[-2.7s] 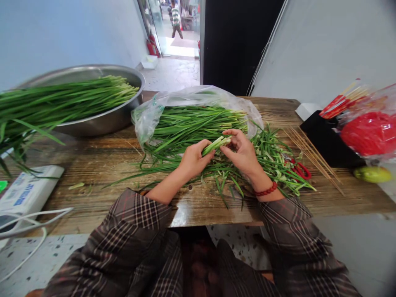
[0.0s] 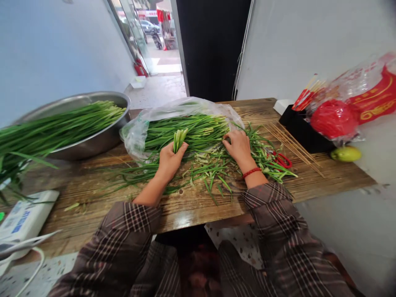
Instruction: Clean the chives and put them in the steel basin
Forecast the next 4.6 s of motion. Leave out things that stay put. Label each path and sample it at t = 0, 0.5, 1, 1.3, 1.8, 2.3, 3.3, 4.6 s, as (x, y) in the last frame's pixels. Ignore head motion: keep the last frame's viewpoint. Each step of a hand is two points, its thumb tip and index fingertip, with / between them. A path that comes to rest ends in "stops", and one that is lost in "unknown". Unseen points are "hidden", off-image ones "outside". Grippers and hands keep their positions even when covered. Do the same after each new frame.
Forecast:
small bunch of green chives: (157, 165) (149, 170) (161, 172) (158, 170) (156, 170) (157, 170) (158, 171) (133, 162)
left hand: (186, 144)/(185, 148) (179, 142)/(183, 141) (197, 154)/(192, 161) (190, 148)/(189, 155) (188, 147)/(187, 151) (192, 149)/(196, 149) (193, 152)/(188, 161) (166, 154)/(174, 144)
right hand: (224, 140)/(224, 140) (213, 144)/(214, 144) (216, 137)/(217, 138) (226, 131)/(226, 137) (221, 141)/(220, 141) (209, 145)/(209, 146) (210, 145)/(209, 146) (212, 143)/(212, 136)

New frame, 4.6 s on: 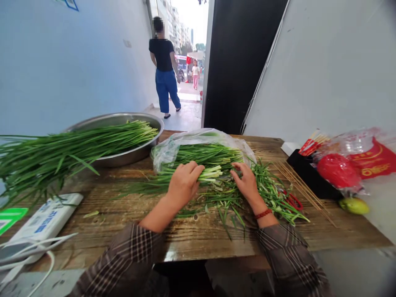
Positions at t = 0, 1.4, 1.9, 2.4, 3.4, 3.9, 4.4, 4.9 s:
small bunch of green chives: (168, 179) (167, 187) (169, 187) (170, 185) stops
left hand: (196, 176)/(203, 169) (199, 186)/(204, 178) (199, 186)/(205, 179) (200, 175)/(201, 172) (201, 179)/(203, 181) (202, 179)/(203, 182) (201, 175)/(200, 178) (200, 173)/(201, 170)
right hand: (232, 173)/(231, 166) (223, 169)/(220, 162) (230, 164)/(230, 156) (248, 159)/(243, 157) (233, 173)/(231, 171) (235, 178)/(233, 177) (238, 171)/(236, 170) (233, 171)/(231, 170)

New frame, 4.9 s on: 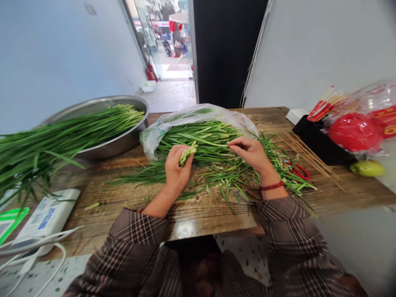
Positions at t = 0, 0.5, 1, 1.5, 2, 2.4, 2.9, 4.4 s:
small bunch of green chives: (162, 172) (169, 171) (172, 171) (173, 171) (169, 172) (171, 172) (169, 169) (164, 171)
left hand: (192, 154)/(194, 150) (204, 160)/(204, 161) (206, 161)/(205, 161) (204, 160)/(201, 164) (202, 160)/(201, 162) (205, 162)/(203, 165) (201, 169)/(205, 165) (196, 156)/(195, 153)
right hand: (230, 147)/(228, 147) (222, 152)/(220, 153) (210, 161)/(212, 139) (221, 154)/(221, 140) (221, 155)/(220, 154) (211, 159)/(213, 162) (228, 141)/(228, 148) (217, 167)/(212, 159)

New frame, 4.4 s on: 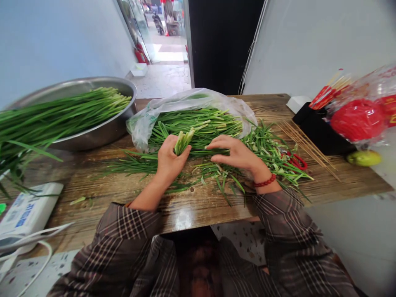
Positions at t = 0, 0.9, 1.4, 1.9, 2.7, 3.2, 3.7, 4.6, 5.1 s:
left hand: (189, 146)/(189, 143) (199, 153)/(199, 148) (190, 147)/(190, 151) (194, 152)/(197, 150) (197, 151)/(195, 156) (197, 152)/(196, 156) (198, 154)/(199, 154) (188, 144)/(189, 148) (199, 152)/(196, 158)
right hand: (212, 158)/(207, 150) (211, 147)/(212, 149) (229, 140)/(231, 146) (212, 148)/(209, 149) (232, 127)/(230, 140) (233, 129)/(230, 137) (213, 147)/(213, 149) (225, 136)/(222, 139) (216, 141)/(213, 144)

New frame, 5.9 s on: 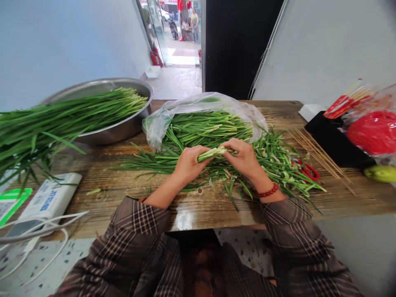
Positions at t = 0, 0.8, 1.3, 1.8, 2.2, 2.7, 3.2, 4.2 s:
small bunch of green chives: (173, 163) (169, 162) (164, 161) (173, 163) stops
left hand: (213, 157)/(212, 156) (204, 149)/(204, 153) (197, 149)/(199, 143) (210, 156)/(209, 155) (208, 154)/(205, 156) (209, 157)/(207, 159) (208, 156)/(205, 159) (211, 155)/(207, 159)
right hand: (221, 151)/(219, 151) (243, 139)/(240, 141) (229, 155)/(229, 156) (225, 146)/(221, 146) (228, 145)/(226, 143) (222, 151)/(220, 151) (232, 140)/(229, 145) (229, 139)/(226, 143)

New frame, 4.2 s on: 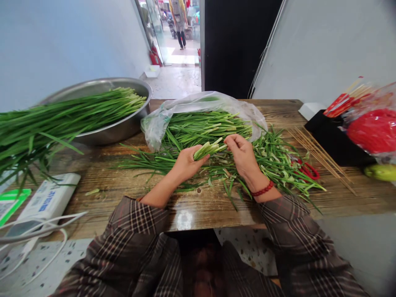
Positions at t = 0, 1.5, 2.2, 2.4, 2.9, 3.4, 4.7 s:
small bunch of green chives: (171, 163) (169, 162) (171, 162) (168, 162) (168, 165) (167, 168) (301, 102)
left hand: (210, 155)/(206, 159) (207, 154)/(199, 161) (208, 157)/(203, 163) (208, 155)/(202, 161) (208, 164)/(211, 161) (206, 165)/(210, 160) (169, 139)/(170, 130)
right hand: (228, 138)/(225, 142) (220, 150)/(219, 151) (238, 133)/(236, 140) (229, 140)/(229, 143) (219, 150)/(219, 152) (229, 145)/(213, 129) unknown

